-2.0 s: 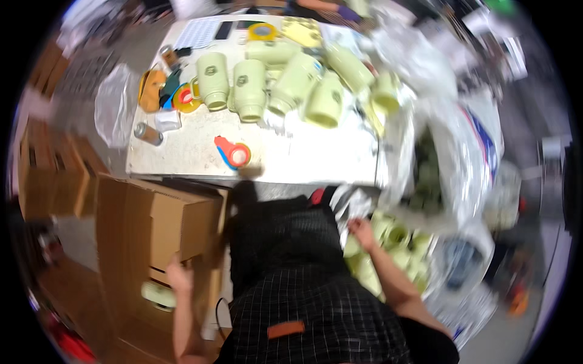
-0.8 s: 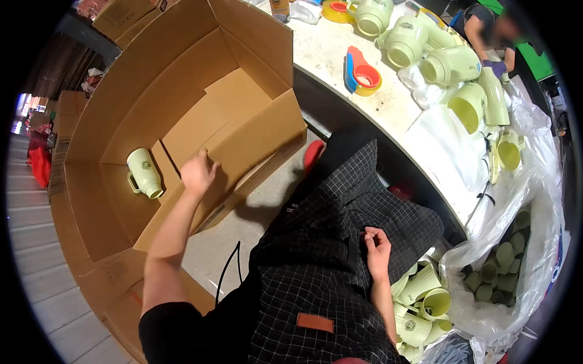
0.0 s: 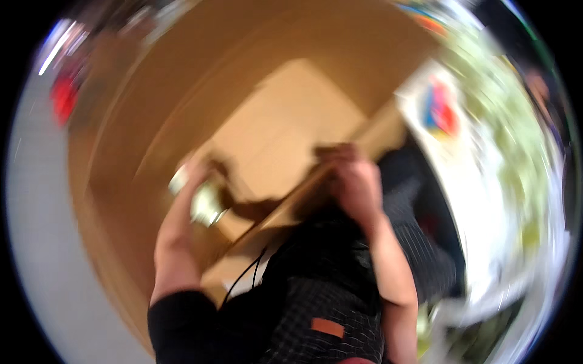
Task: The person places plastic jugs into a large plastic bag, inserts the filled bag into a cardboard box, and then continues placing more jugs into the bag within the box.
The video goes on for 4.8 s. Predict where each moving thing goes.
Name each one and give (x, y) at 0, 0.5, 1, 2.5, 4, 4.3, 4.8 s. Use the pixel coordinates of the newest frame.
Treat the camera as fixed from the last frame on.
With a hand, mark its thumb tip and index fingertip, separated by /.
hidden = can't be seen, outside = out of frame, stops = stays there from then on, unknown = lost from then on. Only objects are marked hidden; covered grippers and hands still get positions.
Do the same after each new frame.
large cardboard box: (251, 136) (331, 132) stops
pale green plastic jug: (199, 196) (215, 177) (414, 162) (397, 228) (370, 207) (383, 227) (410, 262)
green cup-shaped jug cap: hidden hidden (503, 307) (386, 278) hidden hidden (393, 278)
left hand: (220, 157)/(212, 156) (200, 155)/(191, 139) (416, 152)/(419, 144) (422, 238)/(430, 218) (412, 224)/(414, 204) (418, 235)/(421, 220) (417, 259)/(423, 246)
right hand: (334, 177)/(333, 165) (475, 282)/(486, 286) (504, 306)/(503, 319) (366, 312)/(364, 311) (408, 292)/(415, 295) (419, 292)/(429, 293) (421, 290)/(436, 288)

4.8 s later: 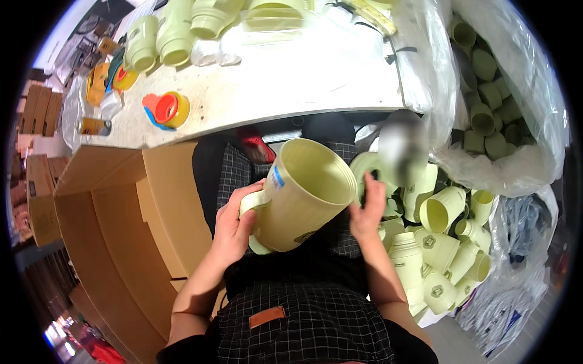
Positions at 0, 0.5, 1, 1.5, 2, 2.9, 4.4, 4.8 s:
pale green plastic jug: (299, 196) (294, 218) (298, 223) (301, 215) (301, 215) (308, 196) (132, 252) (236, 333)
green cup-shaped jug cap: (259, 246) hidden hidden hidden (250, 241) hidden (169, 305) hidden
green ring-shaped jug base: (372, 175) (342, 195) (337, 197) (338, 183) (350, 191) (348, 185) (106, 209) hidden
small clear plastic bag: hidden hidden hidden hidden hidden (301, 76) (123, 240) hidden
left hand: (257, 208)/(260, 188) (271, 222)/(275, 198) (285, 236)/(275, 210) (293, 241)/(286, 217) (280, 45)/(270, 26) (278, 58)/(286, 65) (138, 289)/(114, 278) (230, 312)/(224, 304)
right hand: (356, 193)/(367, 173) (344, 245)/(341, 199) (337, 222)/(337, 184) (340, 193)/(335, 165) (334, 171)/(317, 146) (318, 147)/(310, 134) (230, 309)/(193, 290) (318, 128)/(330, 102)

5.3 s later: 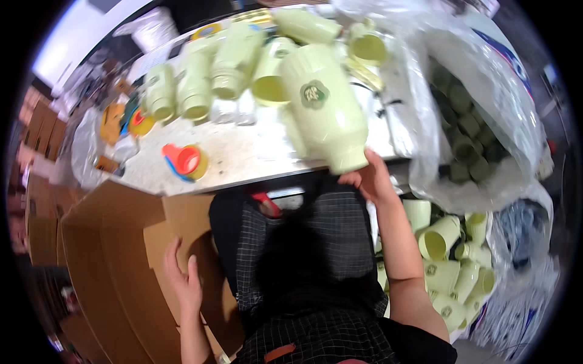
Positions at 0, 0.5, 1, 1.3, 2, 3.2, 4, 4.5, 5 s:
pale green plastic jug: (323, 105) (310, 236) (292, 217) (276, 219) (298, 234) (308, 261) (327, 258) (318, 251) (320, 250)
green cup-shaped jug cap: hidden hidden (345, 204) (341, 222) hidden hidden hidden (281, 266) hidden
green ring-shaped jug base: hidden hidden hidden hidden hidden (342, 236) (361, 239) (360, 229) (358, 220)
left hand: (195, 258)/(176, 239) (259, 244)/(263, 232) (234, 229)/(243, 219) (198, 240)/(199, 223) (308, 275)/(266, 232) (292, 265)/(291, 252) (302, 264)/(302, 248) (304, 158)/(303, 150) (303, 143)/(301, 144)
right hand: (367, 147)/(344, 144) (448, 137)/(465, 135) (374, 188)/(352, 173) (355, 215)/(343, 198) (389, 208)/(391, 212) (351, 270)/(343, 242) (346, 197)/(331, 217) (342, 201)/(332, 200) (337, 193)/(328, 189)

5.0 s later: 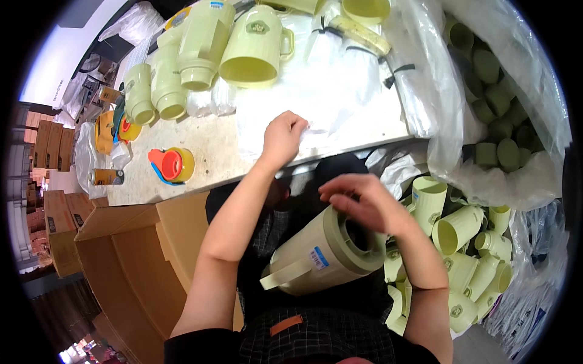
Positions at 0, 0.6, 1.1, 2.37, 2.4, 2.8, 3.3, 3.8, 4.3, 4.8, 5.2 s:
pale green plastic jug: (428, 202) (428, 202) (428, 202) (428, 202) (428, 202) (418, 239) (309, 264) (311, 266) (331, 267) (373, 280) (183, 247)
green cup-shaped jug cap: hidden hidden hidden hidden hidden hidden hidden (410, 271) (424, 264) (470, 314) (235, 231)
small clear plastic bag: (314, 118) (340, 149) (343, 203) hidden hidden hidden hidden hidden hidden hidden hidden
small olive green cup: hidden hidden hidden hidden hidden hidden hidden hidden hidden (270, 254) (327, 254)
left hand: (304, 125)/(302, 125) (303, 164)/(308, 161) (299, 223)/(293, 194) (205, 316)/(197, 303) (195, 304)/(186, 293) (297, 237)/(303, 221) (249, 250)/(257, 244) (247, 247)/(259, 246) (274, 271)/(283, 261) (252, 268)/(279, 255) (142, 277)/(143, 261)
right hand: (335, 196)/(325, 190) (371, 154)/(368, 148) (397, 223)/(392, 221) (442, 173)/(445, 167) (441, 176)/(446, 169) (441, 201)/(449, 210) (392, 223)/(399, 205) (399, 295)/(418, 238) (435, 272)/(432, 224) (458, 362)/(508, 277) (279, 255)/(279, 240)

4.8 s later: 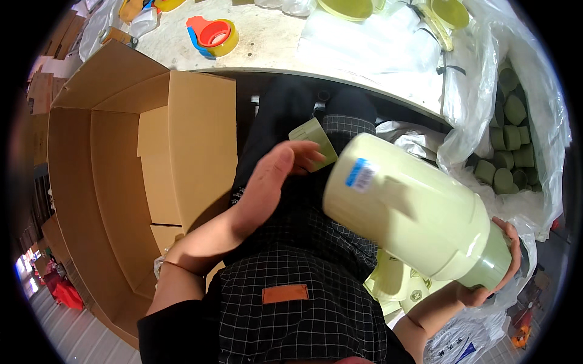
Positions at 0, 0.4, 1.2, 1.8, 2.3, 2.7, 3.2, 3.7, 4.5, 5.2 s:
pale green plastic jug: (407, 206) (181, 127) (320, 129) (341, 149) (341, 173) (345, 180) (349, 185) (353, 183) (368, 162) (366, 159)
pale green plastic jug: hidden hidden hidden hidden hidden hidden (435, 110) (434, 162) (425, 179) (425, 179)
green cup-shaped jug cap: (487, 258) (248, 127) hidden hidden hidden hidden hidden hidden hidden hidden
green ring-shaped jug base: hidden hidden hidden (411, 173) (401, 162) (395, 162) (401, 181) (395, 180) (405, 165) (400, 156)
small clear plastic bag: hidden hidden hidden hidden hidden hidden hidden hidden (380, 82) (379, 67)
small olive green cup: (312, 144) (354, 174) (393, 205) hidden hidden hidden hidden hidden hidden hidden
left hand: (290, 151)/(317, 151) (119, 148)/(126, 130) (287, 81)/(287, 77) (307, 137)/(298, 121) (303, 167)/(323, 151) (316, 188)/(320, 165) (320, 215)/(332, 184) (317, 202)/(330, 175) (375, 82)/(374, 82) (374, 53)/(370, 58)
right hand: (481, 300)/(514, 236) (305, 158)/(313, 141) (387, 213)/(396, 197) (409, 168)/(411, 174) (390, 207)/(398, 165) (396, 201)/(394, 165) (399, 125)/(369, 142) (483, 167)/(476, 158) (398, 147)/(387, 121) (389, 132)/(384, 113)

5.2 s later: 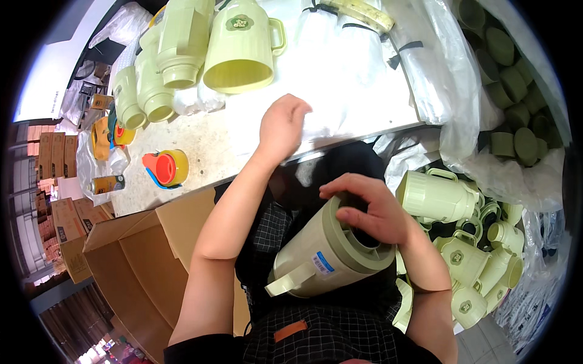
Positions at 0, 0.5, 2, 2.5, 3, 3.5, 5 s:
pale green plastic jug: (323, 253) (312, 255) hidden hidden hidden hidden hidden
pale green plastic jug: (437, 197) (437, 197) (437, 197) (432, 189) (300, 231) (290, 226) (283, 226)
green cup-shaped jug cap: hidden hidden hidden hidden hidden (414, 218) (290, 292)
green ring-shaped jug base: (362, 233) (345, 220) hidden hidden hidden hidden hidden
small clear plastic bag: (319, 114) (338, 148) hidden hidden hidden hidden hidden
left hand: (304, 103)/(305, 109) (330, 167)/(330, 172) (227, 342)/(226, 333) (239, 247)/(242, 236) (246, 260)/(248, 229) (223, 245)/(234, 231) (242, 263)/(242, 233)
right hand: (336, 216)/(328, 190) (345, 170)/(345, 160) (338, 252)/(333, 240) (471, 188)/(466, 192) (410, 201)/(410, 199) (436, 214)/(417, 199) (381, 209)/(395, 197)

